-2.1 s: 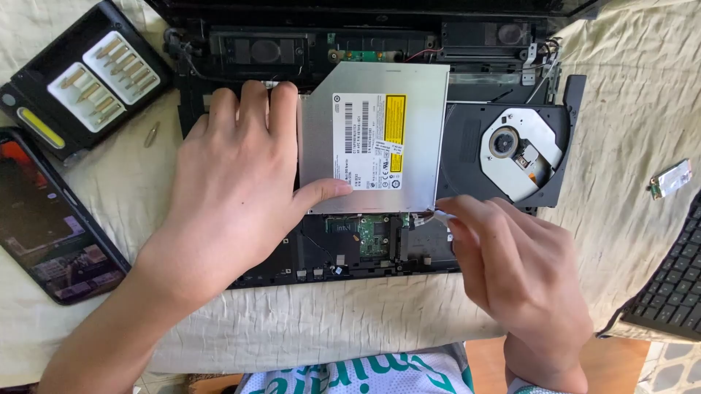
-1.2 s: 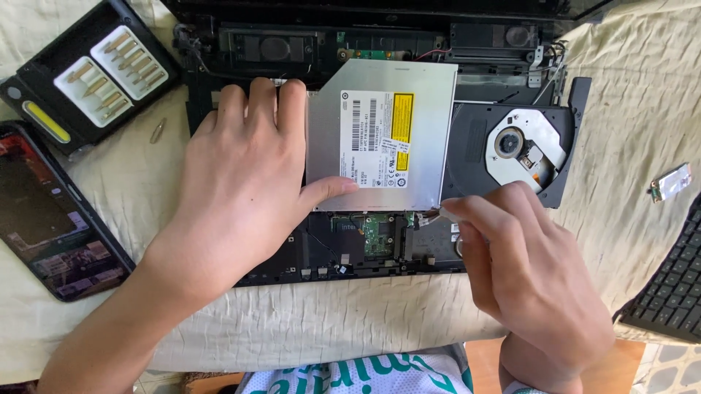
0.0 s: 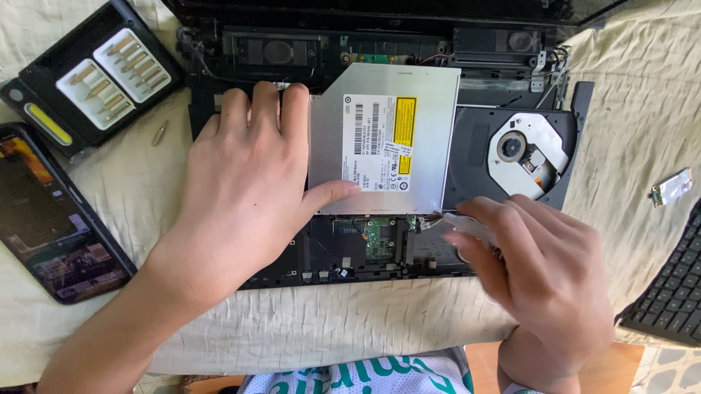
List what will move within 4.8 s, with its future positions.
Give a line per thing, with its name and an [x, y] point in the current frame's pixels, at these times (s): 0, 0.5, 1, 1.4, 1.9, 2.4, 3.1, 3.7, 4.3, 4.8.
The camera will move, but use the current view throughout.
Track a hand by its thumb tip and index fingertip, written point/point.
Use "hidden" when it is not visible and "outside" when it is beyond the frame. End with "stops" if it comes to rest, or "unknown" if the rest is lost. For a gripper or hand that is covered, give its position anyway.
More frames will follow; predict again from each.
white precision screwdriver: [471, 228] [483, 233] [480, 226] [473, 227] [473, 228] [480, 228] [478, 229] [455, 219] [463, 224] [487, 236]
right hand: [455, 237]/[472, 217] [496, 234]/[490, 225] [475, 220]/[470, 213] [475, 223]/[472, 219] [474, 223]/[474, 220] [482, 218]/[476, 216] [467, 235]/[472, 216] [468, 225]/[461, 212] [470, 233]/[466, 213] [473, 232]/[473, 212]

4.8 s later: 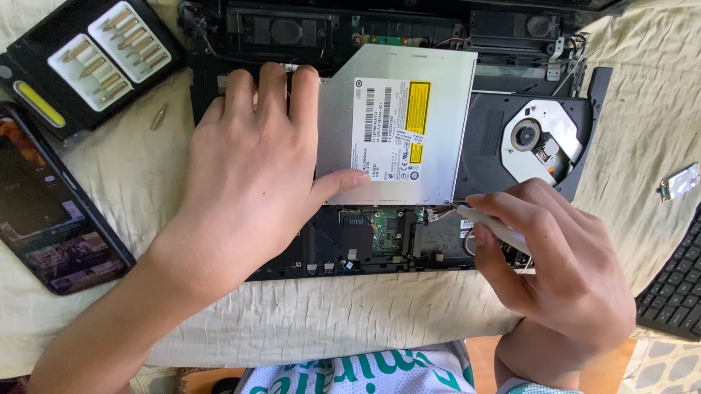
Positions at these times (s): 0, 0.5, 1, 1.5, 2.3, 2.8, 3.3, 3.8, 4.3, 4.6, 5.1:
white precision screwdriver: [498, 229] [501, 228] [512, 228] [527, 234] [529, 283] [536, 303] [550, 329] [565, 312] [539, 309] [546, 288] [546, 281]
left hand: [363, 181]/[296, 87] [364, 181]/[298, 87] [362, 181]/[299, 83] [413, 232]/[435, 195] [467, 293]/[465, 271] [468, 312]/[463, 291] [481, 330]/[486, 311] [487, 329]/[503, 316] [483, 307]/[491, 286] [480, 306]/[485, 284] [484, 304]/[491, 283]
right hand: [483, 224]/[484, 203] [483, 221]/[486, 203] [485, 221]/[500, 207] [536, 235]/[546, 225] [550, 302]/[539, 287] [576, 334]/[545, 309] [557, 360]/[552, 333] [585, 327]/[528, 292] [556, 345]/[528, 296] [553, 303]/[509, 268] [546, 287]/[507, 263]

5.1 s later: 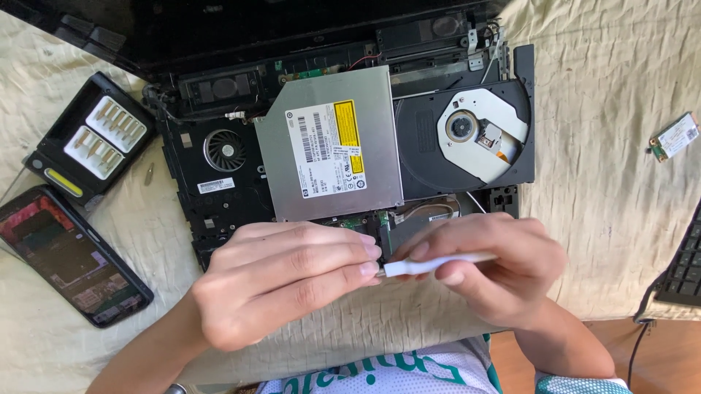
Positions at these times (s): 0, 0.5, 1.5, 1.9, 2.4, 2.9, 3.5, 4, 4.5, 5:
white precision screwdriver: [436, 263] [478, 218] [428, 217] [426, 220] [403, 212] [395, 208] [411, 209] [409, 215] [398, 215] [403, 215]
left hand: [348, 288]/[375, 271] [389, 249]/[385, 191] [374, 218]/[383, 193] [369, 214]/[380, 195] [360, 214]/[371, 195] [357, 210]/[368, 194] [351, 209]/[371, 191] [353, 205]/[368, 190] [357, 206]/[370, 194] [359, 209]/[365, 197]
right hand: [445, 268]/[425, 251] [454, 214]/[476, 207] [412, 212]/[433, 219] [414, 227]/[425, 221] [391, 223]/[393, 202] [383, 208]/[385, 187] [405, 220]/[421, 199] [413, 222]/[413, 211] [408, 228]/[399, 221] [398, 222]/[405, 212]

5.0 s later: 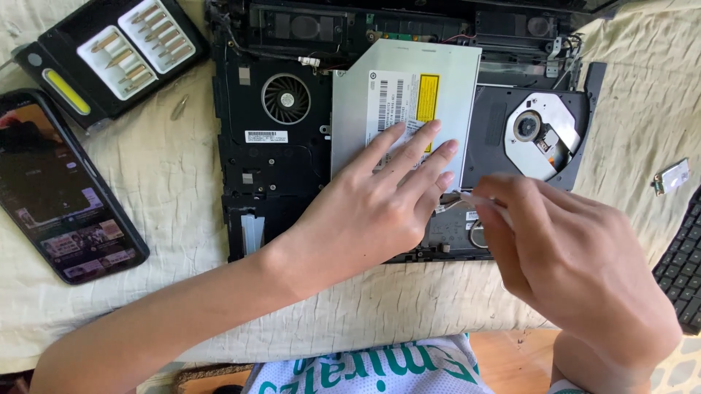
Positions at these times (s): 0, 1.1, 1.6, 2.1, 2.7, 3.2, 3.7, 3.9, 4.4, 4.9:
white precision screwdriver: [491, 205] [485, 206] [491, 199] [472, 201] [485, 204] [476, 200] [521, 197] [530, 119] [390, 46] [392, 52]
left hand: [427, 193]/[438, 181] [433, 189]/[435, 176] [419, 190]/[442, 177] [414, 188]/[443, 175] [424, 189]/[438, 176] [419, 189]/[431, 181] [395, 195]/[444, 185] [395, 192]/[446, 183] [405, 200]/[442, 175] [413, 193]/[433, 175]
right hand: [483, 211]/[494, 202] [479, 210]/[489, 211] [465, 208]/[506, 197] [474, 202]/[501, 229] [465, 195]/[498, 215] [463, 200]/[471, 187] [481, 204]/[505, 178] [478, 141]/[493, 128] [359, 57]/[374, 47] [363, 60]/[383, 52]

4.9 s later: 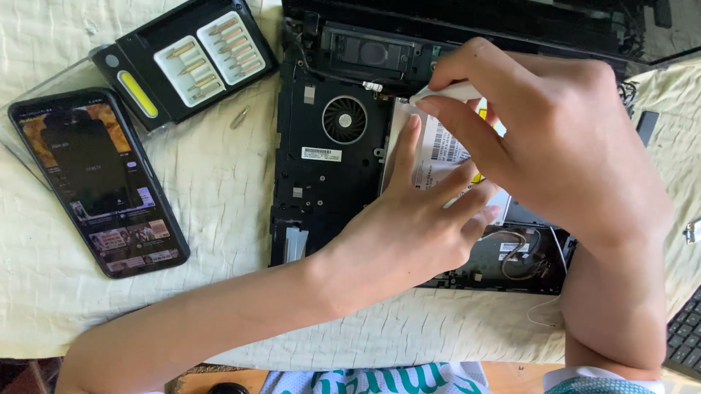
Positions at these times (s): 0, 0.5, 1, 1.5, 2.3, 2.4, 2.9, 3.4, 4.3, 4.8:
white precision screwdriver: [458, 92] [455, 90] [410, 90] [424, 86] [417, 88] [428, 91] [433, 95] [433, 93] [436, 96] [442, 97]
left hand: [450, 221]/[474, 206] [436, 216]/[471, 205] [423, 211]/[456, 209] [431, 209]/[445, 216] [434, 210]/[451, 214] [431, 206]/[454, 213] [437, 206]/[452, 216] [436, 209]/[448, 221] [438, 206]/[447, 216] [434, 203]/[447, 215]
right hand: [428, 96]/[449, 91] [438, 89]/[449, 93] [404, 80]/[416, 84] [418, 81]/[407, 58] [406, 78]/[402, 64] [425, 81]/[409, 64] [437, 91]/[416, 73] [420, 82]/[416, 77] [414, 107]/[420, 83] [450, 98]/[422, 70]

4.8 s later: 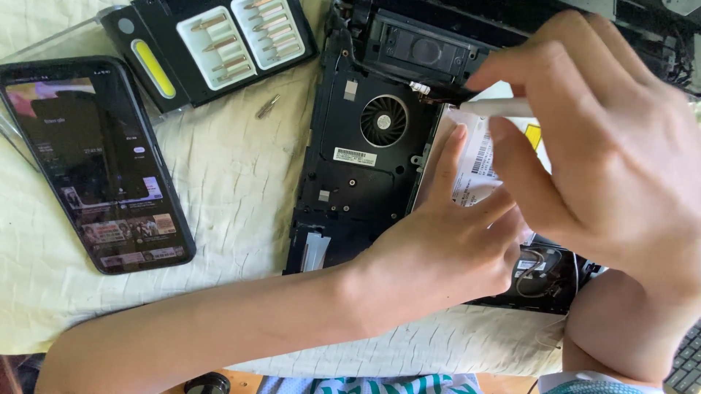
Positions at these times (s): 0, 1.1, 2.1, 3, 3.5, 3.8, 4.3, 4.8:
white precision screwdriver: [506, 107] [516, 105] hidden [499, 88] [488, 92] [491, 106] [510, 106] [510, 103]
left hand: [466, 216]/[479, 230] [465, 218]/[482, 232] [461, 231]/[490, 235] [463, 228]/[496, 228] [462, 223]/[490, 233] [458, 226]/[479, 234] [466, 232]/[493, 232] [453, 217]/[470, 240]
right hand: [514, 109]/[488, 75] [486, 87]/[491, 74] [485, 84]/[523, 106] [470, 96]/[501, 79] [484, 72]/[486, 100] [478, 107]/[484, 75] [476, 82]/[504, 102] [489, 83]/[496, 117]

